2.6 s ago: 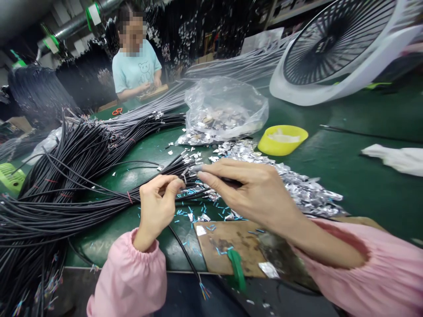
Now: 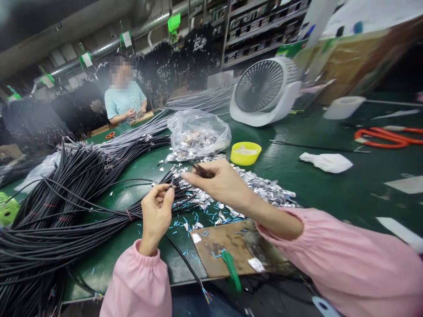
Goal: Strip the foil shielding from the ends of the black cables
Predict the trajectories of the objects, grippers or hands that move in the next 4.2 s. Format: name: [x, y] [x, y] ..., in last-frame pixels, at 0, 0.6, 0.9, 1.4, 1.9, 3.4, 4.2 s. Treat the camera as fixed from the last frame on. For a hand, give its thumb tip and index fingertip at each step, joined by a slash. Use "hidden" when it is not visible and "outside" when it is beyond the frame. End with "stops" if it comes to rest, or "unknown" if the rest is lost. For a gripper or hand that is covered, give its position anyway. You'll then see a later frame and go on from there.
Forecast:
small dark thread snips: [204, 171] [193, 200] [215, 192] [200, 190] [199, 185] [207, 187] [208, 194]
black cable: [163, 190] [172, 199] [175, 193] [171, 193] [173, 197] [168, 199] [172, 200]
left hand: [173, 189]/[175, 189] [176, 196]/[181, 199] [179, 193]/[178, 197] [180, 193]/[183, 193] [182, 196]/[187, 205] [178, 194]/[181, 196] [171, 197]/[180, 200]
right hand: [181, 177]/[200, 190] [190, 190]/[187, 198] [188, 185]/[195, 197] [187, 187]/[181, 190] [186, 189]/[186, 193] [186, 187]/[186, 192] [187, 189]/[206, 204]

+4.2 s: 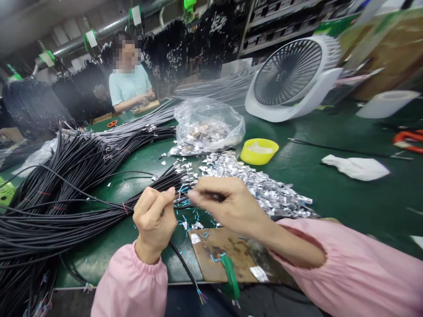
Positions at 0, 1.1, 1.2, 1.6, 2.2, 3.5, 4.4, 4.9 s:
small dark thread snips: [213, 195] [210, 195] [210, 195] [209, 195] [208, 194] [199, 181] [209, 184] [214, 189]
black cable: [171, 198] [163, 200] [163, 200] [162, 200] [164, 196] [171, 194] [161, 195] [163, 195]
left hand: [170, 194]/[179, 199] [165, 193]/[172, 190] [165, 193]/[172, 189] [165, 192]/[173, 189] [167, 187]/[174, 205] [175, 188]/[181, 204] [170, 189]/[172, 193] [171, 189]/[172, 194]
right hand: [189, 188]/[209, 206] [181, 189]/[172, 196] [181, 189]/[172, 195] [180, 190]/[172, 196] [186, 188]/[176, 189] [182, 180]/[192, 185] [186, 179]/[177, 176] [185, 182]/[178, 190]

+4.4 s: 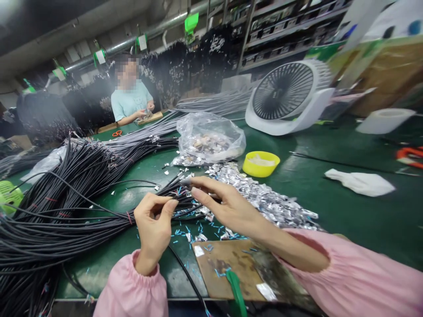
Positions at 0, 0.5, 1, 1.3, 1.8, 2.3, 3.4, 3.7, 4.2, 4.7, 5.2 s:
small dark thread snips: [211, 195] [216, 200] [217, 202] [221, 198] [206, 187] [197, 195] [212, 193] [212, 195] [211, 202] [214, 186] [208, 193]
black cable: [165, 204] [167, 204] [169, 203] [168, 204] [174, 207] [175, 206] [173, 205] [175, 205] stops
left hand: [174, 199]/[175, 203] [174, 199]/[176, 204] [173, 197]/[178, 210] [179, 195]/[178, 214] [186, 204]/[186, 209] [183, 200]/[186, 212] [181, 197]/[183, 214] [183, 199]/[184, 213] [183, 199]/[185, 212] [185, 204]/[182, 212] [186, 204]/[181, 213]
right hand: [189, 189]/[180, 186] [188, 192]/[181, 200] [191, 194]/[182, 197] [189, 194]/[192, 197] [186, 199]/[193, 203] [203, 196]/[193, 196] [192, 191]/[197, 201] [193, 197]/[198, 206] [196, 201]/[193, 208] [191, 189]/[201, 201] [192, 200]/[185, 201]

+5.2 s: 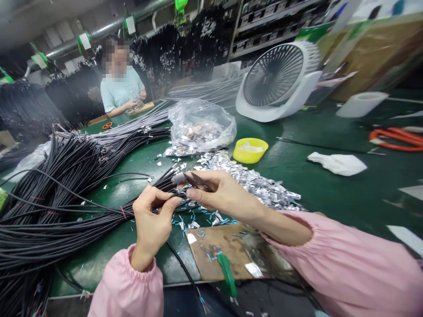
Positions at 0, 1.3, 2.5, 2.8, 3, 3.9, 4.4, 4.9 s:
small dark thread snips: [200, 182] [210, 161] [211, 193] [211, 186] [206, 187] hidden hidden [212, 191]
black cable: hidden [175, 188] [169, 191] [166, 189] [167, 188] [170, 190] stops
left hand: [178, 195]/[174, 204] [183, 199]/[183, 196] [171, 188]/[177, 192] [171, 187]/[171, 188] [173, 187]/[173, 188] [176, 188]/[177, 188] [177, 189]/[179, 191] [174, 187]/[175, 205]
right hand: [184, 190]/[177, 191] [197, 156]/[196, 175] [191, 185]/[182, 186] [190, 183]/[185, 174] [192, 183]/[189, 179] [193, 187]/[188, 183] [195, 187]/[190, 187] [195, 184]/[183, 187]

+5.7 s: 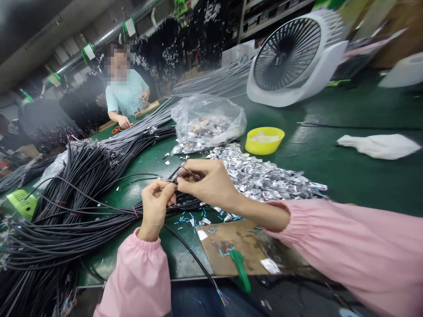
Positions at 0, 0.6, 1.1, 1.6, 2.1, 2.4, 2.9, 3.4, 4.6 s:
small dark thread snips: [192, 174] [195, 177] [190, 183] [211, 163] [201, 183] [201, 183] [205, 179] [208, 178] [206, 187]
left hand: [176, 181]/[171, 192] [176, 181]/[175, 190] [175, 182]/[173, 191] [177, 183]/[180, 187] [176, 183]/[181, 197] [180, 185]/[182, 199] [177, 188]/[177, 192] [170, 186]/[171, 181] [170, 184]/[174, 194]
right hand: [180, 178]/[183, 186] [178, 178]/[178, 188] [181, 182]/[185, 189] [188, 165]/[196, 177] [192, 179]/[180, 182] [190, 180]/[184, 184] [184, 179]/[189, 189] [184, 178]/[182, 179] [185, 180]/[177, 183]

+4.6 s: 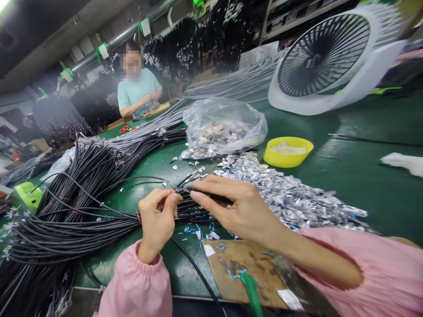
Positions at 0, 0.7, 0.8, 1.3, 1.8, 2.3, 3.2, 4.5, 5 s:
small dark thread snips: [218, 199] [206, 182] [205, 183] [212, 185] [226, 179] [216, 190] [220, 198] [215, 191] [201, 196]
black cable: [169, 195] [178, 200] [177, 201] [179, 200] [179, 201] [180, 201] [169, 199] [180, 204] [179, 199]
left hand: [177, 192]/[180, 202] [189, 198]/[191, 198] [189, 197]/[191, 200] [187, 196]/[192, 207] [186, 196]/[194, 207] [187, 197]/[193, 215] [177, 197]/[179, 199] [188, 199]/[191, 206] [188, 190]/[188, 213]
right hand: [194, 190]/[185, 191] [188, 192]/[197, 200] [189, 194]/[197, 199] [193, 180]/[204, 189] [197, 175]/[206, 187] [195, 187]/[197, 196] [193, 191]/[185, 199] [188, 191]/[199, 195] [203, 193]/[196, 195]

